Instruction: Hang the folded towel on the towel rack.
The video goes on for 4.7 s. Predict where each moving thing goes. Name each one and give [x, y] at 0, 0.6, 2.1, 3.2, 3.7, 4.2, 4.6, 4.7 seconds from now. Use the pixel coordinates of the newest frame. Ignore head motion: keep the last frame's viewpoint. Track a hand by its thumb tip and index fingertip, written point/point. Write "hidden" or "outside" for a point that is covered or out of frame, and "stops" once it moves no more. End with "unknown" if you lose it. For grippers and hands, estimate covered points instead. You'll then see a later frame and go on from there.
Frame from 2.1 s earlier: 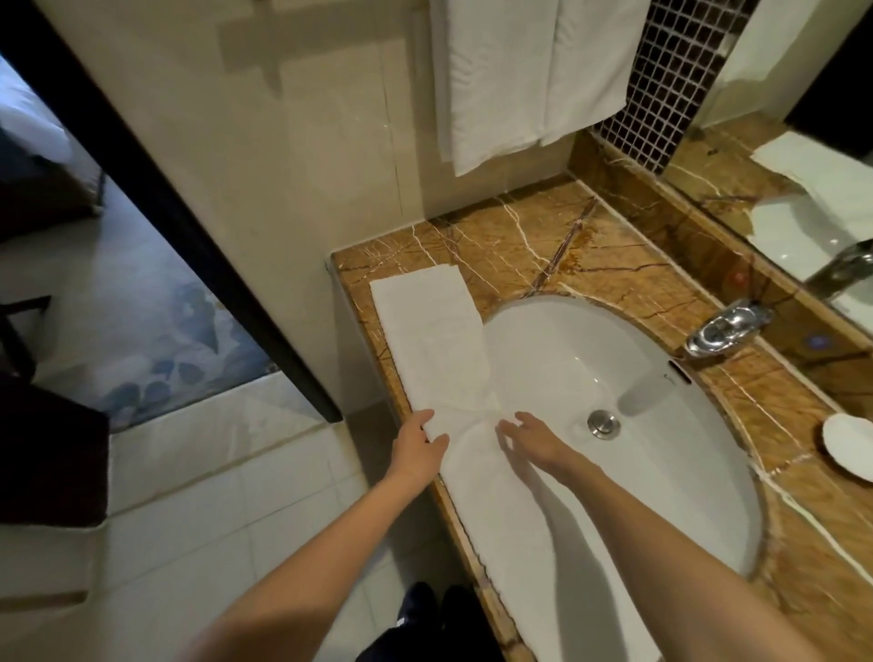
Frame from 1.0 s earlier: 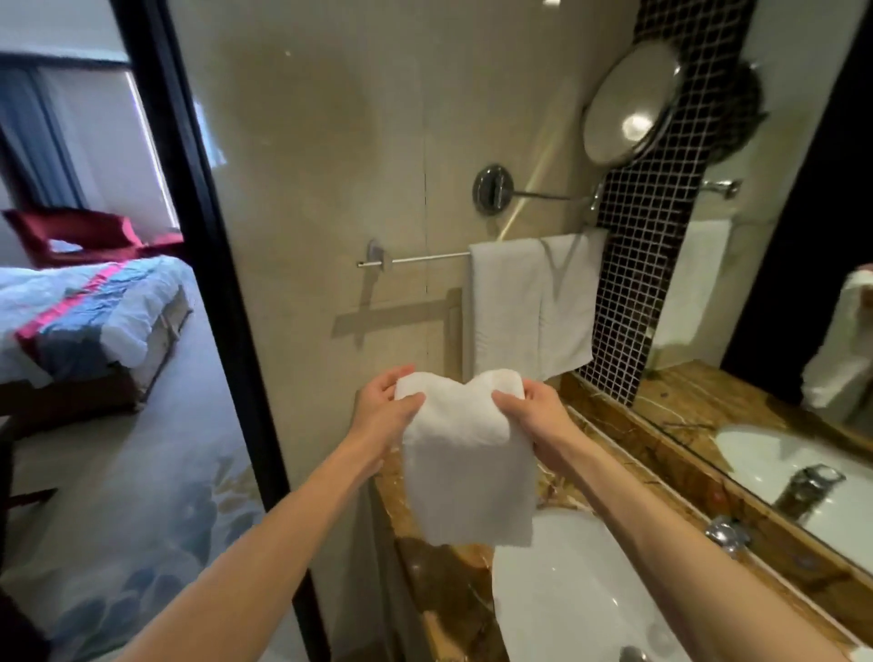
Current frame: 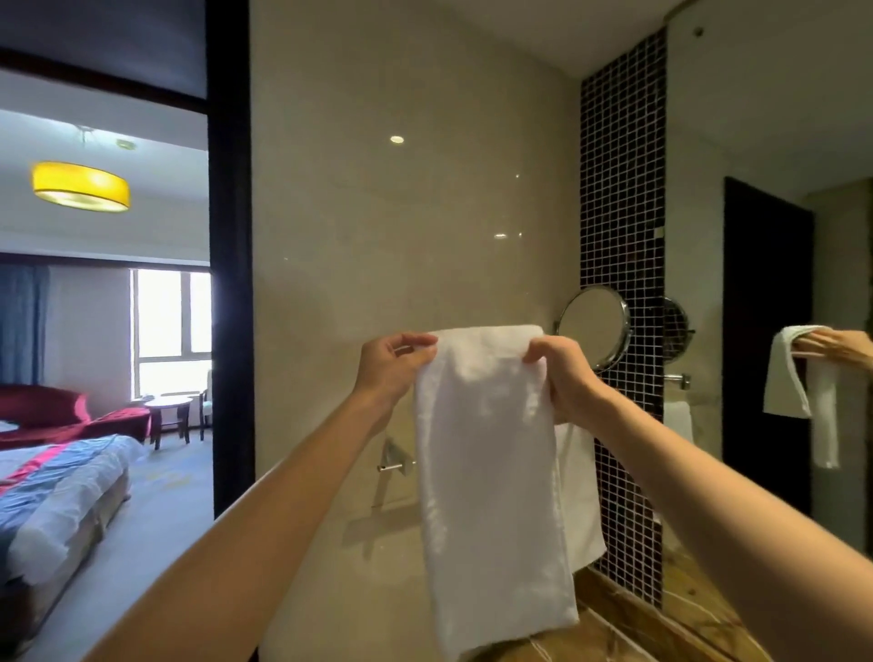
folded white hand towel: [491, 471] [472, 413] [447, 513] stops
left hand: [433, 350]/[435, 341] [443, 322]/[447, 315] [420, 440]/[424, 440] [439, 452]/[440, 450] [435, 552]/[433, 556] [434, 634]/[423, 629] [434, 638]/[429, 635] [433, 640]/[428, 636]
right hand: [524, 366]/[512, 365] [504, 328]/[499, 322] [473, 442]/[463, 435] [442, 453]/[433, 451] [435, 456]/[428, 449] [435, 453]/[426, 448] stops

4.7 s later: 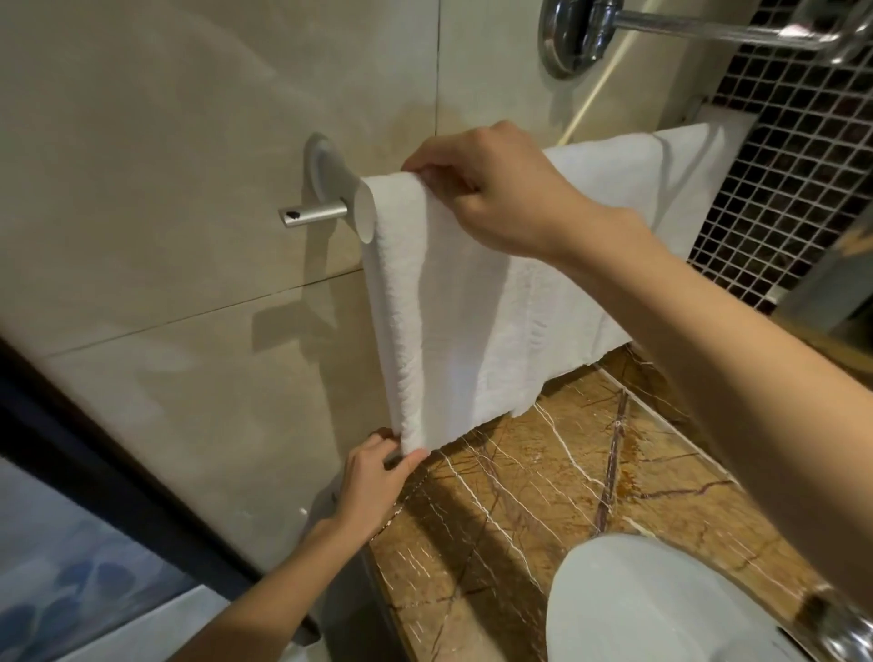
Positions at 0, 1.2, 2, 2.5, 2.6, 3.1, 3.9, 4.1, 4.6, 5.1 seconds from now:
folded white hand towel: [450, 308] [449, 306] [446, 301] [444, 301] [439, 298] [438, 295] [443, 299] stops
left hand: [423, 451]/[416, 440] [421, 462]/[398, 444] [420, 459]/[417, 453] [416, 457]/[414, 450] [415, 457]/[413, 452] [418, 467]/[415, 463] [414, 474]/[413, 473] [415, 474]/[416, 471] [412, 474]/[415, 470] [412, 459]/[411, 454]
right hand: [428, 166]/[401, 166] [437, 163]/[409, 177] [432, 160]/[401, 181] [448, 165]/[434, 157] [502, 191]/[495, 175] [509, 387]/[487, 398] [510, 413]/[505, 404] [515, 415]/[512, 406] [510, 418]/[512, 405] [518, 396]/[522, 383]

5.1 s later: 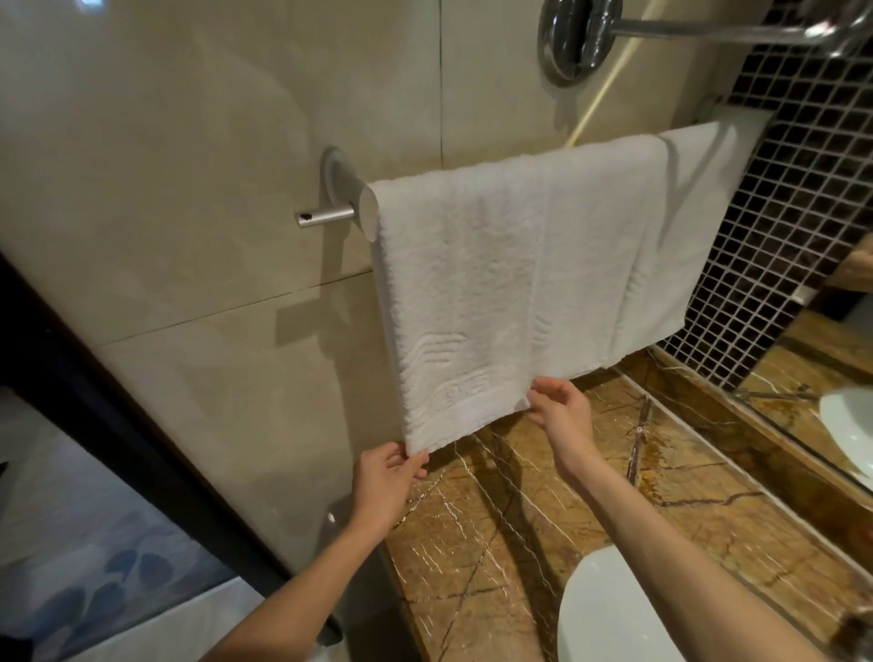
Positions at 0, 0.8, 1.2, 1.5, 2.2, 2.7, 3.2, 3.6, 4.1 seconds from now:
folded white hand towel: [461, 303] [455, 320] [457, 314] [458, 320] [459, 322] [466, 320] [459, 304] stops
left hand: [423, 453]/[423, 448] [407, 433]/[408, 432] [418, 423]/[408, 403] [393, 386]/[381, 366] [382, 101]/[399, 101] [484, 176]/[466, 183] [597, 163]/[577, 150] [621, 155]/[599, 151] [696, 151]/[669, 144]
right hand: [527, 395]/[532, 381] [388, 173]/[405, 200] [391, 176]/[402, 200] [393, 175]/[406, 204] [487, 159]/[483, 135] [517, 207]/[500, 145] [627, 186]/[610, 144] [661, 180]/[624, 125] [708, 178]/[689, 122]

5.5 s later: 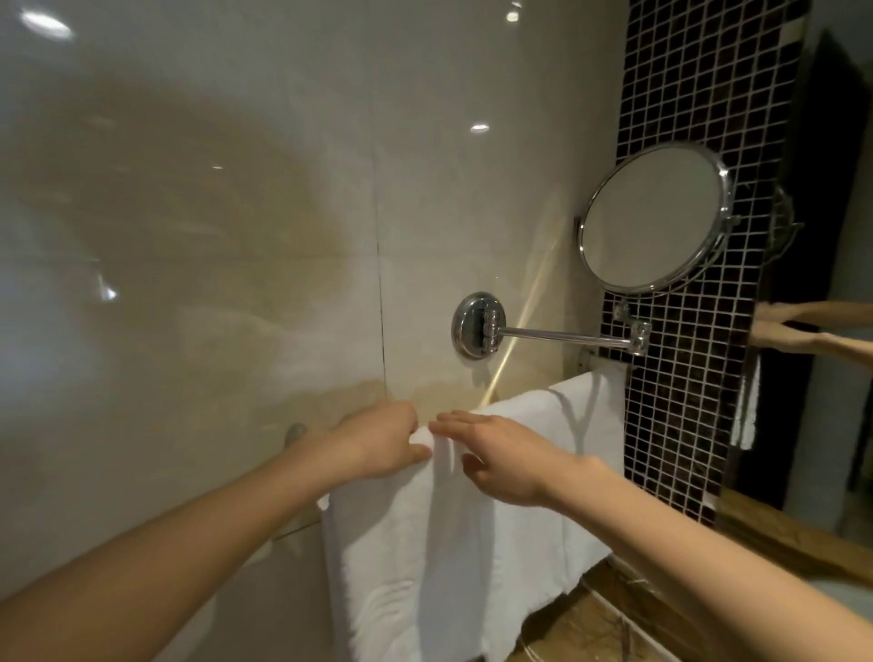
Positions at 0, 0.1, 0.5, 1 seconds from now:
left hand: [432, 445]/[403, 440] [431, 445]/[407, 441] [480, 446]/[469, 431] [455, 450]/[452, 420]
right hand: [473, 454]/[431, 416] [475, 460]/[431, 416] [537, 442]/[502, 397] [535, 449]/[502, 396]

